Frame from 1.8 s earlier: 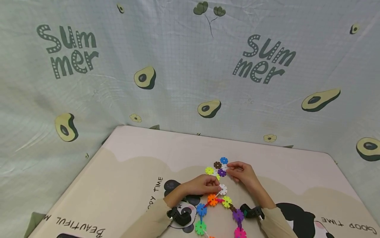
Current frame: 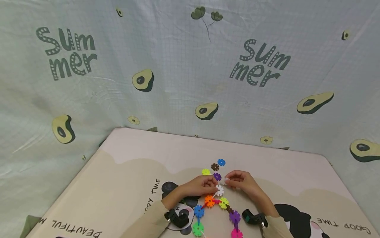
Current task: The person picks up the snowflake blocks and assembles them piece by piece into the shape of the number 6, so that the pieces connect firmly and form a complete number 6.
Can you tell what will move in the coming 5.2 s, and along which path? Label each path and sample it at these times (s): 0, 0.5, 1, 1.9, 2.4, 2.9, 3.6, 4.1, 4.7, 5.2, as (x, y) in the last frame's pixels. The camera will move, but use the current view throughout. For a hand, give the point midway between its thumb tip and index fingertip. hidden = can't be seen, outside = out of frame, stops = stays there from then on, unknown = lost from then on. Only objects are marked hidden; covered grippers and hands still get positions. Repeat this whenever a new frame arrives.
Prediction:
white snowflake block: (223, 181) (227, 184) (228, 187) (224, 189) stops
right hand: (223, 180) (226, 186) (227, 189) (225, 191) (224, 190) (222, 188) (218, 179) (216, 177) (218, 179) (221, 178)

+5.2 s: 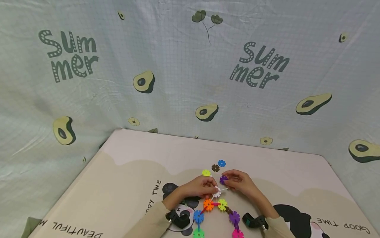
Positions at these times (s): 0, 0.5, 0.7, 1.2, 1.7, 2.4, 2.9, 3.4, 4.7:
multicolored snowflake block chain: (208, 204) (209, 204) (209, 204) (210, 204) (209, 204) (210, 205) (210, 204) (207, 210) (205, 216)
white snowflake block: (223, 190) (223, 188) (223, 188) (223, 188) (223, 188) (222, 190) (221, 189) (218, 192) (214, 195)
purple snowflake block: (223, 180) (227, 184) (230, 183) (229, 185) (229, 185) (227, 187) (226, 185) (223, 188) (219, 192)

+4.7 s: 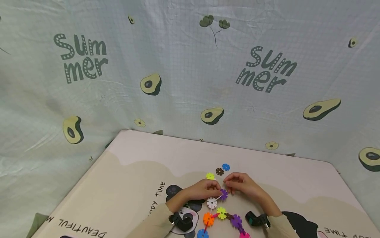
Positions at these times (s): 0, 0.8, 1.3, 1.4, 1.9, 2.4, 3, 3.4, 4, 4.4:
blue snowflake block: (226, 167) (225, 166) (226, 167) (226, 167) (226, 169) (227, 173) (228, 184) (229, 191) (231, 193) (231, 194)
right hand: (223, 183) (223, 168) (224, 167) (224, 167) (225, 169) (226, 170) (227, 182) (229, 190) (231, 193) (231, 195)

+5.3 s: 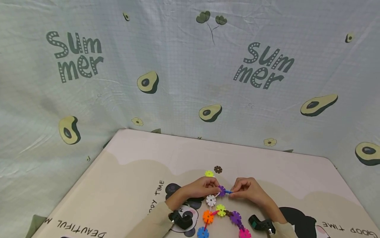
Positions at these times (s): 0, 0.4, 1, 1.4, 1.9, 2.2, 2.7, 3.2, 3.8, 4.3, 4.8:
brown snowflake block: (218, 169) (218, 169) (218, 169) (218, 169) (218, 169) (218, 169) (218, 169) (217, 169) (219, 171) (220, 174) (226, 179)
right hand: (229, 194) (228, 194) (227, 192) (224, 192) (223, 187) (222, 181) (217, 174) (216, 168) (217, 170) (220, 173) (223, 176)

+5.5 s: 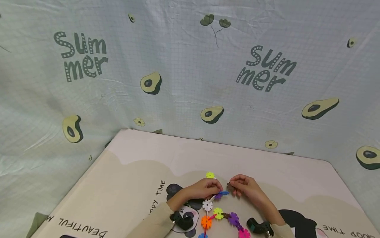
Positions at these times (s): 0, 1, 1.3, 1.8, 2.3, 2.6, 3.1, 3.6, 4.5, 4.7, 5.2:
multicolored snowflake block chain: (207, 223) (207, 221) (206, 221) (207, 221) (205, 225) (204, 229) (203, 230) stops
white snowflake block: (213, 198) (213, 198) (212, 197) (212, 198) (209, 200) (206, 203) (204, 203) stops
purple snowflake block: (218, 196) (218, 196) (217, 195) (217, 195) (215, 196) (212, 199) (209, 199) stops
blue snowflake block: (224, 193) (224, 192) (223, 192) (223, 192) (221, 192) (218, 194) (215, 194) (215, 197) stops
brown snowflake block: (230, 187) (231, 192) (229, 192) (228, 191) (226, 190) (224, 193) (224, 192) (223, 196) stops
right hand: (228, 183) (231, 189) (229, 189) (227, 188) (226, 188) (223, 190) (223, 187) (218, 181) (213, 178) stops

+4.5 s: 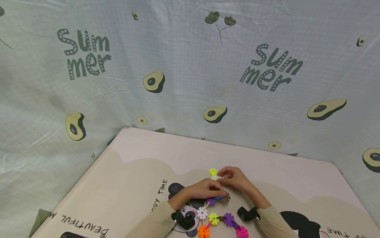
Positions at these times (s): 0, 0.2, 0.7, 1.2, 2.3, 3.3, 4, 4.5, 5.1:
yellow snowflake block: (214, 179) (214, 179) (214, 179) (217, 177) (225, 183) (232, 194) (231, 196) (230, 195) (228, 194)
right hand: (215, 178) (215, 176) (214, 176) (214, 177) (224, 183) (232, 196) (230, 198) (229, 197) (229, 194)

